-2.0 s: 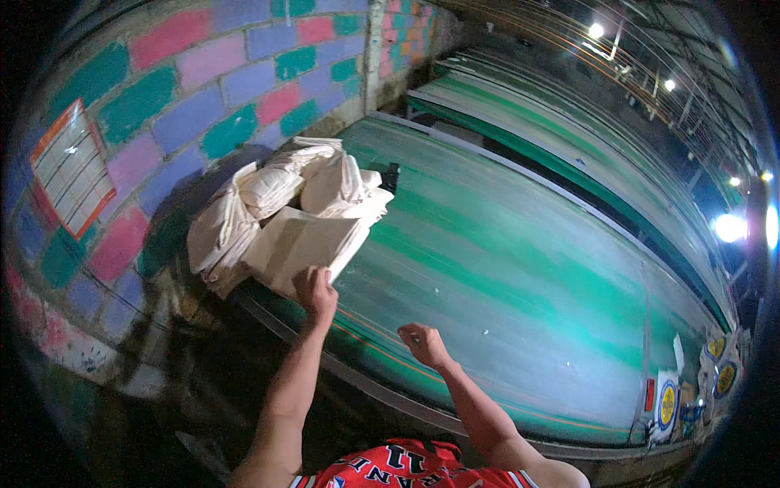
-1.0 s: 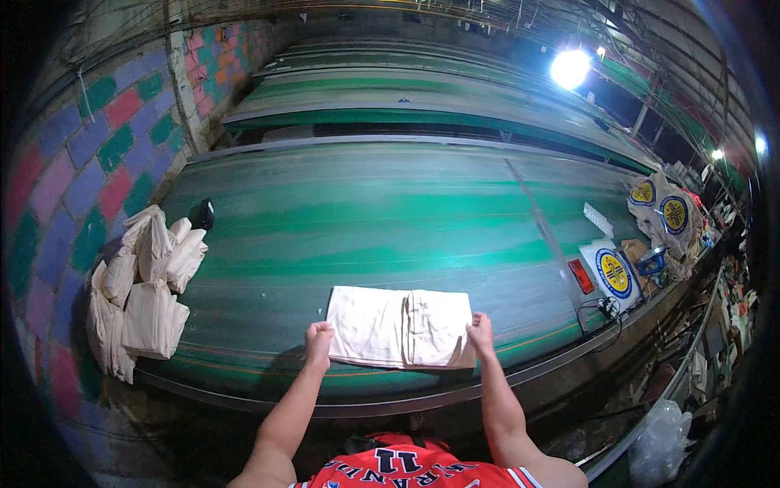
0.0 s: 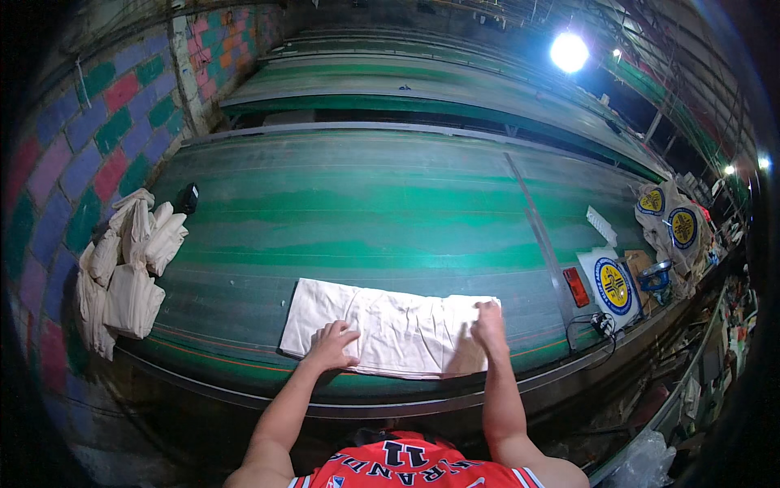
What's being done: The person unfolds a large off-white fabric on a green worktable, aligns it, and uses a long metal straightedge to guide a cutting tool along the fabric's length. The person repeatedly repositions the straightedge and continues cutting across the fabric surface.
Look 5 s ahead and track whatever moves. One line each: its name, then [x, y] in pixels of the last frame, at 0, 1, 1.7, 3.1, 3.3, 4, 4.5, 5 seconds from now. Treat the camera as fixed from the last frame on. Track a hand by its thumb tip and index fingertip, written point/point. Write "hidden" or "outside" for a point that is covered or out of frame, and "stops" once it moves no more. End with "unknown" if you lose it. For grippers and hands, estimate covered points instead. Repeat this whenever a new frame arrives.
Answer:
large off-white fabric sheet: [390, 329] [406, 327] [402, 298] [402, 301] [386, 285] [413, 284] [414, 284] [416, 290]
left hand: [354, 355]/[352, 336] [353, 304]/[361, 294] [367, 299]/[353, 274] [376, 365]/[392, 333] [348, 275]/[322, 258] [329, 321]/[328, 318] [350, 338]/[331, 323] [365, 328]/[352, 328]
right hand: [479, 321]/[477, 308] [472, 344]/[483, 333] [462, 321]/[464, 317] [436, 328]/[446, 315] [460, 273]/[460, 277] [473, 309]/[480, 299] [440, 319]/[441, 316] [375, 344]/[373, 334]

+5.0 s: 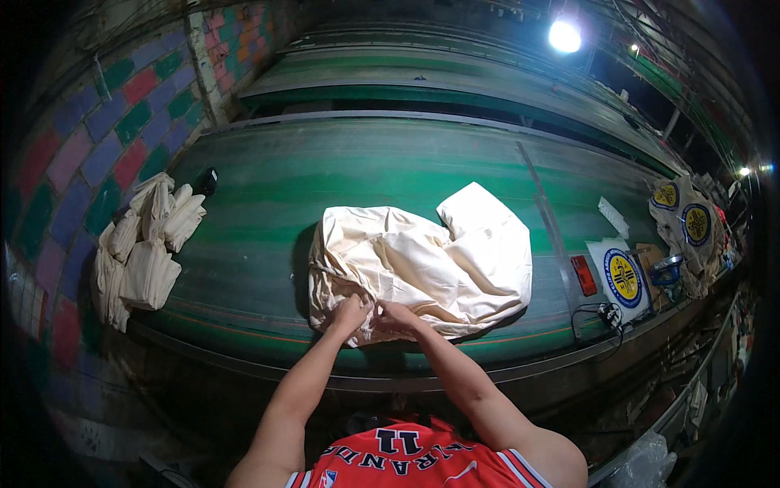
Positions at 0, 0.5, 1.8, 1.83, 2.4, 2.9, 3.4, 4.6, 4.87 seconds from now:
large off-white fabric sheet: [420, 268] [418, 262] [398, 262] [397, 258] [394, 275] [396, 271] [387, 293] [383, 290] [379, 287]
left hand: [370, 304]/[358, 304] [334, 315]/[334, 312] [356, 291]/[360, 294] [350, 290]/[354, 293] [252, 296]/[239, 286] [337, 310]/[342, 302] [231, 300]/[227, 298] [233, 292]/[216, 281] [317, 283]/[308, 256]
right hand: [378, 319]/[378, 310] [429, 255]/[422, 257] [394, 274]/[388, 278] [404, 265]/[395, 267] [512, 258]/[514, 249] [440, 249]/[438, 240] [538, 268]/[546, 266] [521, 284]/[524, 271] [417, 329]/[421, 308]

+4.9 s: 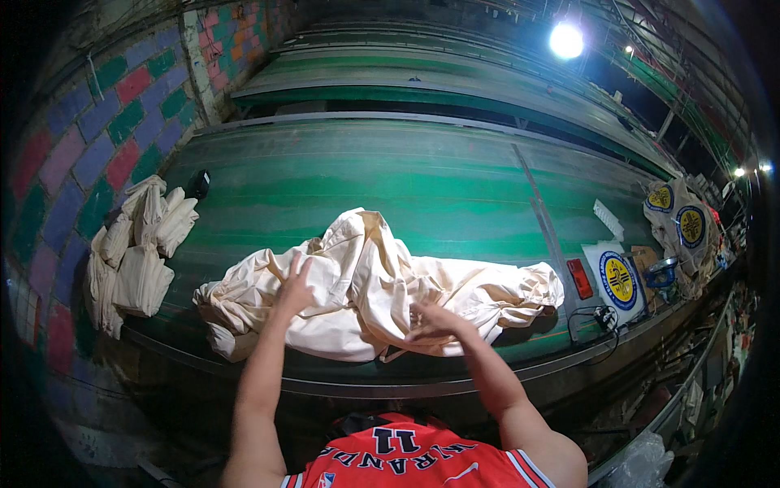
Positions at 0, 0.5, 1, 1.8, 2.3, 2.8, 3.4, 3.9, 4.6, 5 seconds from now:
large off-white fabric sheet: [375, 293] [382, 281] [382, 301] [378, 317] [384, 321] [387, 324] [375, 283] [380, 295] [377, 319] [375, 322]
left hand: [312, 289]/[303, 262] [256, 250]/[254, 246] [247, 312]/[247, 309] [355, 336]/[362, 328] [335, 291]/[336, 271] [317, 271]/[319, 268] [351, 284]/[349, 272] [375, 300]/[378, 290] [361, 266]/[352, 252] [367, 270]/[363, 269]
right hand: [415, 335]/[419, 313] [512, 248]/[512, 245] [455, 373]/[451, 367] [432, 273]/[434, 257] [462, 274]/[461, 274] [470, 250]/[470, 245] [425, 296]/[424, 284] [434, 350]/[428, 345] [412, 338]/[411, 332] [404, 281]/[400, 274]

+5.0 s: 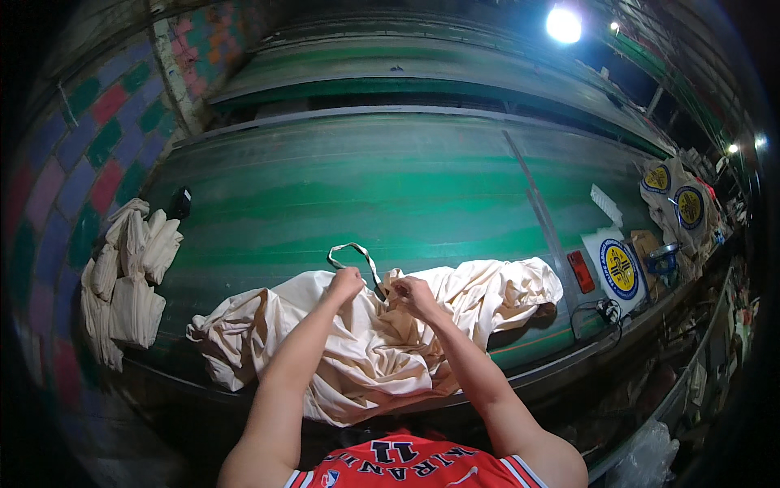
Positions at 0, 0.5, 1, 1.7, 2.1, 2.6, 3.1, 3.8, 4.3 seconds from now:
large off-white fabric sheet: [372, 335] [361, 336] [359, 328] [361, 337] [359, 327] [358, 328] [349, 332] [345, 326] [354, 324]
left hand: [359, 281]/[355, 280] [312, 292]/[304, 285] [279, 282]/[278, 264] [348, 300]/[351, 297] [330, 248]/[330, 251] [305, 240]/[320, 221] [196, 249]/[246, 276] [210, 303]/[217, 296] [273, 277]/[279, 269]
right hand: [399, 293]/[394, 285] [382, 268]/[386, 270] [432, 180]/[431, 183] [402, 214]/[402, 202] [367, 377]/[357, 375] [359, 278]/[368, 237] [392, 271]/[397, 266] [432, 235]/[431, 233] [397, 224]/[388, 225]

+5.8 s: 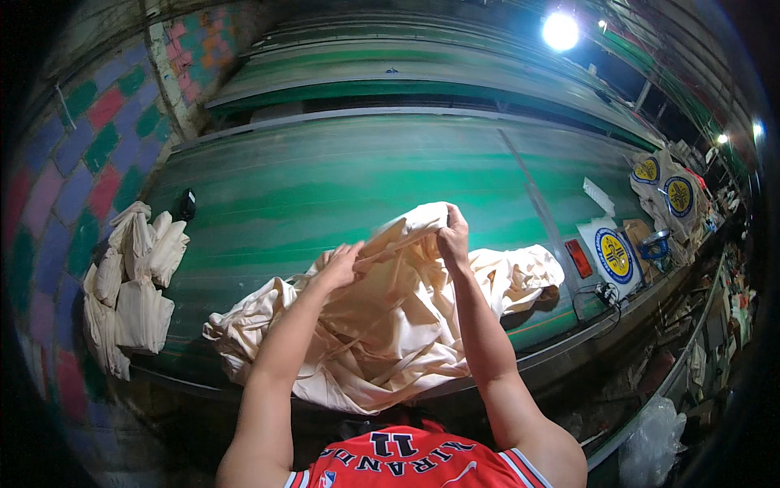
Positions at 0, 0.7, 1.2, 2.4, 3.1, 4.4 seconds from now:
large off-white fabric sheet: [384, 311] [373, 276] [375, 289] [404, 290] [442, 288] [442, 288]
long metal straightedge: [544, 220] [544, 220] [544, 220] [544, 220] [544, 220] [547, 244]
left hand: [356, 267]/[356, 251] [306, 190]/[292, 163] [367, 324]/[365, 315] [457, 311]/[455, 303] [533, 327]/[532, 324] [531, 331]/[529, 328]
right hand: [432, 222]/[432, 208] [417, 221]/[428, 189] [426, 316]/[425, 305] [528, 307]/[527, 303] [566, 312]/[567, 306] [560, 302]/[569, 301]

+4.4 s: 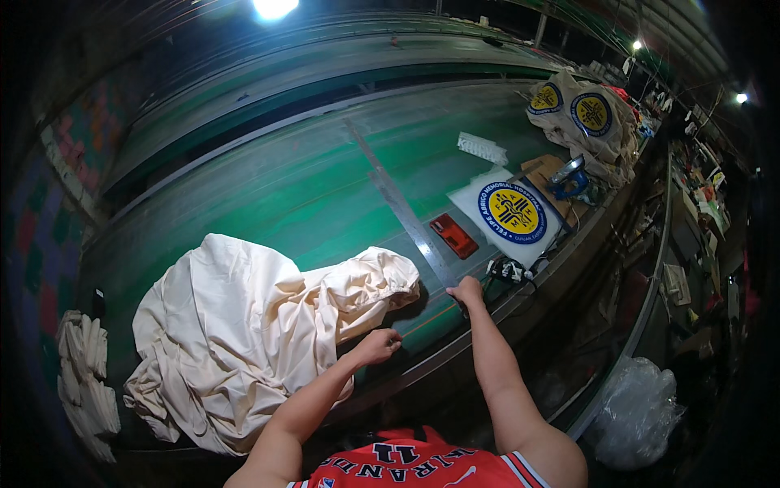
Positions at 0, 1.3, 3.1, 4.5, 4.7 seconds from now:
large off-white fabric sheet: [250, 335] [250, 335] [249, 341] [223, 366] [210, 372]
long metal straightedge: [414, 229] [388, 197] [228, 349] [247, 382] [246, 368]
left hand: [400, 345]/[400, 339] [401, 348]/[402, 346] [190, 316]/[181, 316] [204, 366]/[208, 367] [211, 379]/[214, 385]
right hand: [448, 292]/[462, 286] [413, 247]/[414, 258] [269, 418]/[276, 420] [281, 434]/[285, 437] [271, 416]/[275, 419]

